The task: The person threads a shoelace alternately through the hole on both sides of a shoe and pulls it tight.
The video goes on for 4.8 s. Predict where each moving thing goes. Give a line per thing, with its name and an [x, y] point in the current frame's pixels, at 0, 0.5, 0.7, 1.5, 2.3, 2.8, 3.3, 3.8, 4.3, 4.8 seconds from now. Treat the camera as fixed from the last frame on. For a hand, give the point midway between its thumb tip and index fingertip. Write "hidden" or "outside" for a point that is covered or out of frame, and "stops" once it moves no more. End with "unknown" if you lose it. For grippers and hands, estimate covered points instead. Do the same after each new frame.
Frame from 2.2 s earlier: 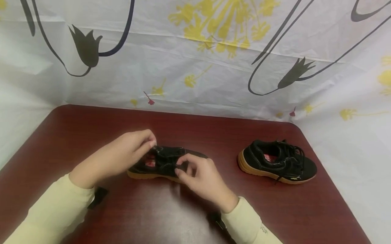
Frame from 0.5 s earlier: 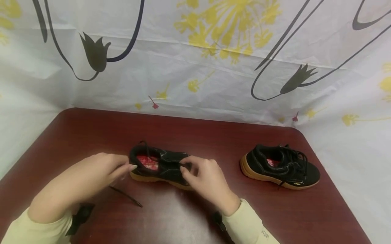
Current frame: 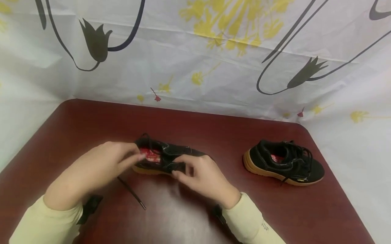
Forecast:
black shoelace: [126, 186] [163, 158] [162, 154] [159, 148] [150, 137] [149, 139] [168, 144] [172, 151] [177, 153] [176, 153]
left hand: [144, 159] [155, 157] [159, 154] [158, 144] [143, 115] [159, 119] [174, 136] [177, 145] stops
right hand: [176, 169] [176, 170] [176, 170] [175, 171] [184, 160] [194, 143] [185, 153] [182, 155] [183, 151] [184, 150]

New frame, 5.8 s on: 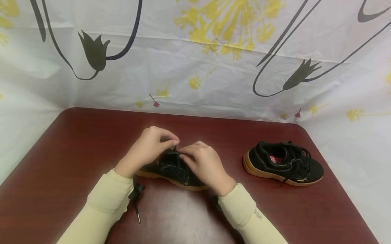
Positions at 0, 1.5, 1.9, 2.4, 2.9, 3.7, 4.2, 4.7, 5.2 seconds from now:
left hand: [182, 142] [182, 140] [183, 143] [184, 147] [178, 144] [182, 147] [182, 151] [175, 160] [181, 159]

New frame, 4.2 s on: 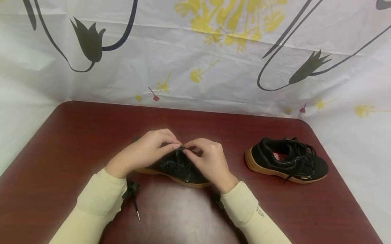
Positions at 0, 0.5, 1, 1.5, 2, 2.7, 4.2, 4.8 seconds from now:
black shoelace: [178, 154] [177, 146] [178, 147] [174, 148] [174, 148] [171, 152] [169, 150] [170, 148]
left hand: [183, 148] [175, 157] [181, 157] [168, 165] [172, 160] [170, 155] [176, 157] [180, 154]
right hand: [187, 149] [188, 147] [187, 146] [187, 146] [186, 147] [177, 154] [177, 151] [178, 149]

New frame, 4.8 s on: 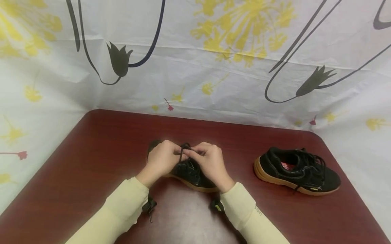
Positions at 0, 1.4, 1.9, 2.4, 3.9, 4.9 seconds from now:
black shoelace: [182, 152] [182, 154] [184, 151] [179, 149] [169, 154] [175, 163]
left hand: [191, 158] [176, 152] [182, 147] [165, 149] [168, 160] [181, 172]
right hand: [189, 152] [195, 153] [196, 153] [194, 152] [178, 153] [182, 159]

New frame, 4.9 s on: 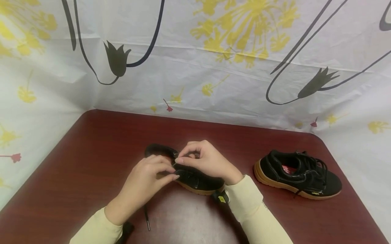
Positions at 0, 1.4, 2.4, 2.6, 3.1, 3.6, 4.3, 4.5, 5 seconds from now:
black shoelace: [174, 166] [173, 170] [174, 180] [172, 182] [176, 180] [175, 176] [148, 187] [144, 179] [145, 176]
left hand: [181, 175] [177, 180] [168, 199] [164, 206] [170, 210] [148, 211] [133, 194] [136, 178] [148, 163]
right hand: [181, 162] [181, 170] [188, 163] [188, 162] [189, 160] [188, 161] [181, 160] stops

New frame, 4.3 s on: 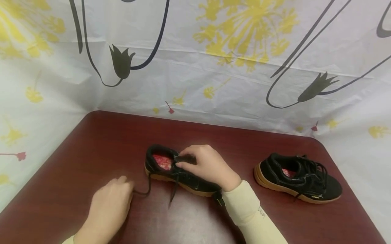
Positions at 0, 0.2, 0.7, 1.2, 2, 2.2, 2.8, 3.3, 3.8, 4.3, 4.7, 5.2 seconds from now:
black shoelace: [148, 186] [145, 178] [146, 176] [161, 161] [182, 161] stops
left hand: [134, 194] [138, 177] [150, 163] [160, 161] [181, 159] [182, 160] [181, 161] [181, 161] [181, 162] [181, 161] stops
right hand: [182, 161] [182, 161] [184, 160] [185, 156] [189, 151] [188, 151] [188, 151] [186, 152] [188, 150] stops

